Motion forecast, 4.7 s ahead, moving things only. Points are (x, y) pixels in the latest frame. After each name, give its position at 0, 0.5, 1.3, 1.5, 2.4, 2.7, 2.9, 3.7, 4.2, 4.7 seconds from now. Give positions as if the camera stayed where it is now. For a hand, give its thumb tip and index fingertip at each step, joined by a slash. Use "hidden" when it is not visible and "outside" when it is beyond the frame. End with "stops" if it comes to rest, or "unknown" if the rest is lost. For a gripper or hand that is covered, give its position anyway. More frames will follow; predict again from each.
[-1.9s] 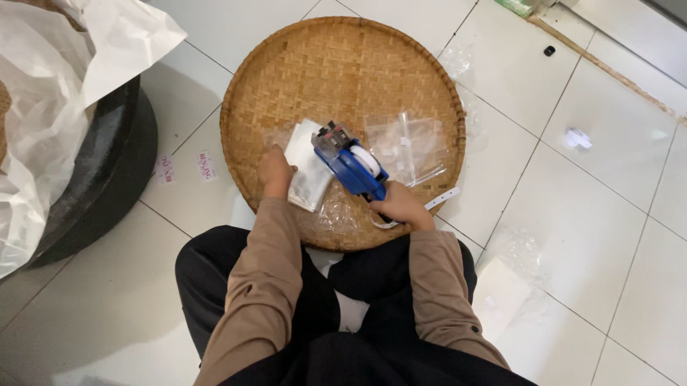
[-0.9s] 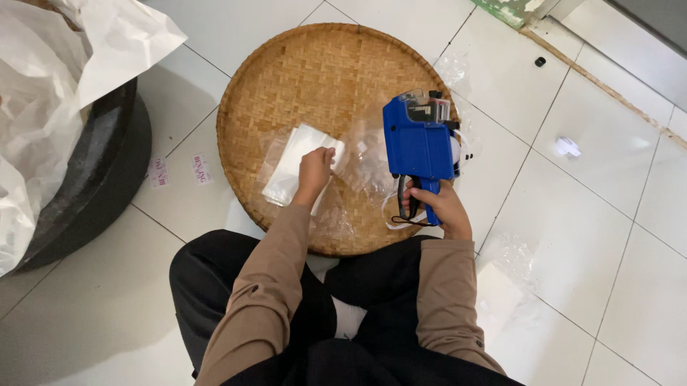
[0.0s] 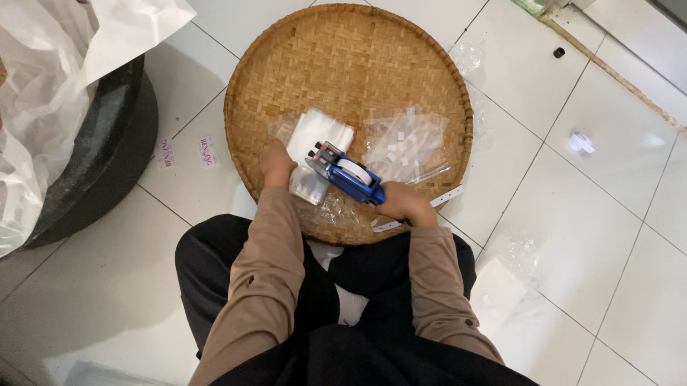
blue price label gun: (348, 175) (412, 152) (357, 156) (333, 159) (426, 134) (360, 154) (334, 157) (421, 143) (386, 147) (345, 158)
small clear plastic bag: hidden hidden (310, 155) (310, 155) (378, 149) hidden hidden hidden hidden hidden
small clear plastic bag: hidden hidden hidden hidden hidden (312, 155) (312, 155) (318, 137) hidden hidden
left hand: (297, 163)/(280, 147) (278, 136)/(279, 137) (294, 162)/(273, 144) (297, 164)/(279, 145) (351, 140)/(347, 138) (295, 155)/(278, 140) (294, 158)/(279, 144) (296, 129)/(296, 129) (317, 147)/(305, 137) (303, 161)/(288, 144)
right hand: (377, 211)/(381, 201) (416, 195)/(417, 187) (379, 195)/(385, 187) (363, 193)/(367, 184) (414, 182)/(416, 169) (378, 195)/(382, 191) (359, 195)/(365, 187) (421, 188)/(421, 178) (390, 192)/(393, 185) (372, 195)/(375, 185)

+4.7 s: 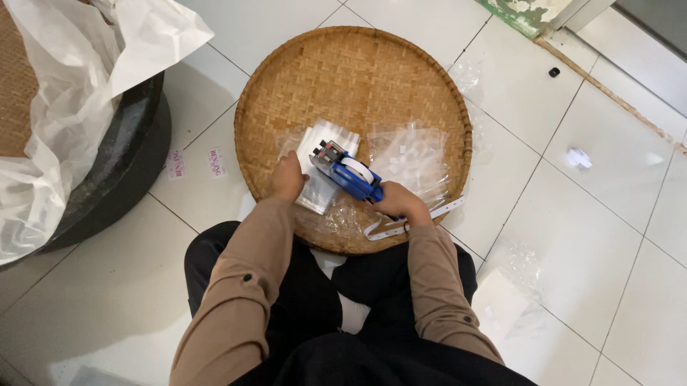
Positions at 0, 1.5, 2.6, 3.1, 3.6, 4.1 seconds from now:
blue price label gun: (349, 173) (343, 169) (376, 162) (351, 175) (423, 149) (372, 161)
small clear plastic bag: hidden hidden (321, 167) (321, 167) (346, 137) hidden
left hand: (308, 176)/(294, 159) (305, 174)/(294, 157) (308, 165)/(288, 140) (304, 172)/(291, 154) (319, 141)/(324, 146) (304, 173)/(287, 156)
right hand: (375, 208)/(379, 199) (369, 204)/(372, 193) (383, 202)/(387, 197) (372, 210)/(382, 202) (420, 196)/(419, 186) (384, 203)/(388, 199)

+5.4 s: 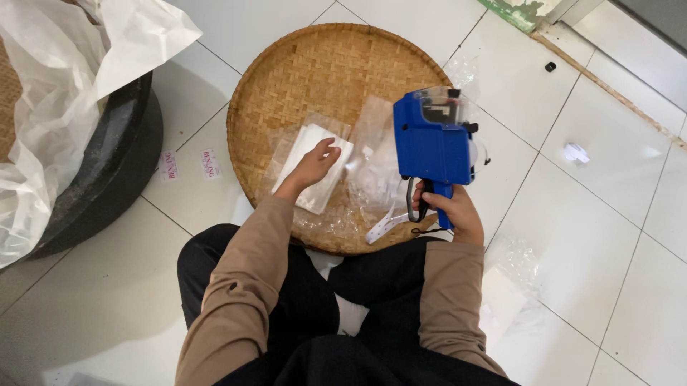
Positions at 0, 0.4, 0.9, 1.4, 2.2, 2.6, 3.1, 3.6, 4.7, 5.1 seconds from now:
blue price label gun: (435, 145) (351, 163) (377, 185) (420, 149) (347, 181) (392, 170) (392, 161) (339, 170) (378, 158) (335, 171)
small clear plastic bag: hidden (315, 168) (315, 168) (373, 163) hidden hidden hidden hidden hidden hidden
left hand: (340, 149)/(334, 137) (300, 174)/(289, 153) (293, 166)/(288, 154) (346, 157)/(336, 161) (297, 179)/(281, 159) (288, 147)/(289, 148) (314, 156)/(302, 140) (297, 175)/(285, 159) (298, 164)/(282, 148) (296, 173)/(282, 158)
right hand: (424, 196)/(422, 182) (372, 203)/(376, 193) (404, 222)/(407, 216) (416, 201)/(413, 186) (377, 216)/(380, 209) (405, 211)/(406, 205) (400, 206)/(403, 198) (366, 206)/(370, 194) (389, 205)/(391, 198) (364, 207)/(366, 197)

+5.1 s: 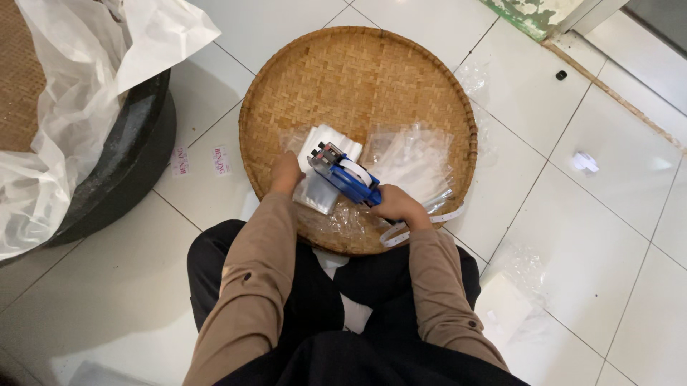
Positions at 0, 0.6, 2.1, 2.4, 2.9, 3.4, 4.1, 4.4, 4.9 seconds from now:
blue price label gun: (346, 175) (419, 159) (424, 154) (461, 144) (473, 143) (468, 145) (459, 149) (460, 148) (420, 151)
small clear plastic bag: hidden hidden (326, 153) (343, 162) (402, 146) hidden hidden hidden hidden
small clear plastic bag: hidden hidden hidden hidden hidden hidden hidden (319, 165) (336, 144)
left hand: (306, 176)/(294, 160) (302, 156)/(304, 154) (307, 154)/(303, 151) (326, 157)/(327, 153) (375, 163)/(376, 163) (358, 192)/(357, 190) (360, 194)/(356, 192) (368, 178)/(358, 175) (315, 140)/(313, 130)
right hand: (374, 211)/(376, 201) (420, 203)/(420, 195) (424, 202)/(422, 188) (442, 194)/(436, 181) (448, 195)/(443, 180) (445, 198)/(441, 184) (439, 201)/(436, 187) (440, 200)/(436, 186) (416, 201)/(414, 189)

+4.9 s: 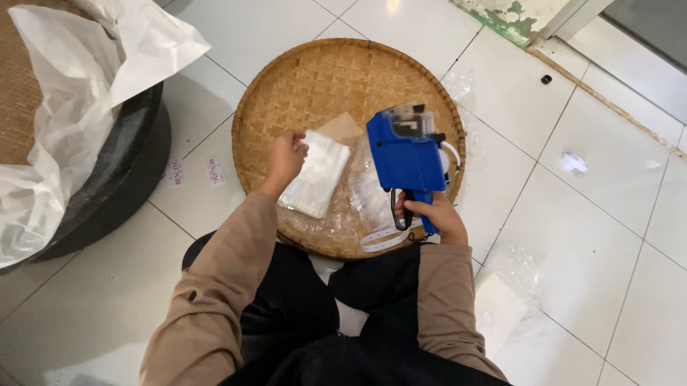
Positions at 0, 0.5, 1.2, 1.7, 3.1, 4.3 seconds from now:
blue price label gun: (409, 154) (355, 176) (339, 175) (381, 188) (391, 184) (368, 188)
small clear plastic bag: (327, 150) (316, 174) (315, 178) (315, 166) hidden hidden
left hand: (306, 147)/(304, 137) (304, 170)/(297, 170) (299, 171)/(292, 168) (295, 163)/(296, 161) (283, 160)/(282, 158) (298, 177)/(286, 169)
right hand: (406, 204)/(404, 192) (366, 212)/(374, 215) (359, 213)/(367, 204) (399, 224)/(405, 219) (408, 221)/(414, 214) (396, 221)/(400, 210)

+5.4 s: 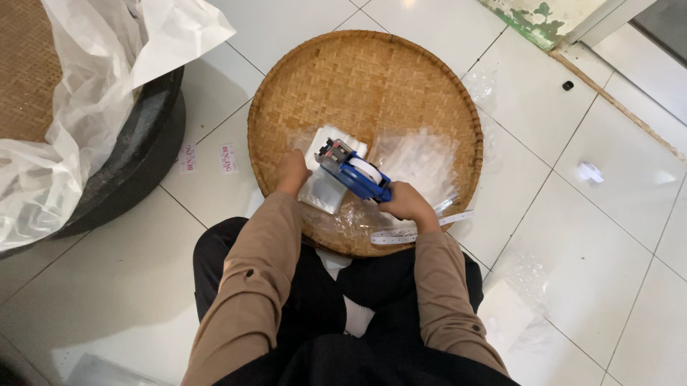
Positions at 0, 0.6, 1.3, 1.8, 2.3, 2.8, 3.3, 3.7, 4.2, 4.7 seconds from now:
blue price label gun: (354, 172) (410, 178) (370, 172) (382, 185) (442, 150) (355, 172) (404, 185) (438, 166) (356, 169) (388, 190)
small clear plastic bag: hidden hidden (330, 168) (330, 168) (375, 166) hidden hidden hidden hidden hidden
small clear plastic bag: hidden hidden hidden hidden hidden (328, 170) (330, 164) (378, 153) hidden hidden
left hand: (313, 172)/(300, 157) (301, 154)/(302, 150) (312, 174)/(299, 159) (311, 171)/(301, 160) (349, 150)/(348, 155) (314, 174)/(302, 158) (298, 155)/(300, 153) (348, 149)/(347, 148) (311, 174)/(303, 159) (304, 164)/(301, 158)
right hand: (380, 207)/(385, 198) (423, 217)/(426, 210) (393, 210)/(399, 202) (406, 221)/(410, 213) (430, 201)/(430, 185) (381, 208)/(384, 199) (423, 223)/(425, 216) (440, 217)/(437, 204) (381, 208)/(384, 199) (413, 224)/(416, 217)

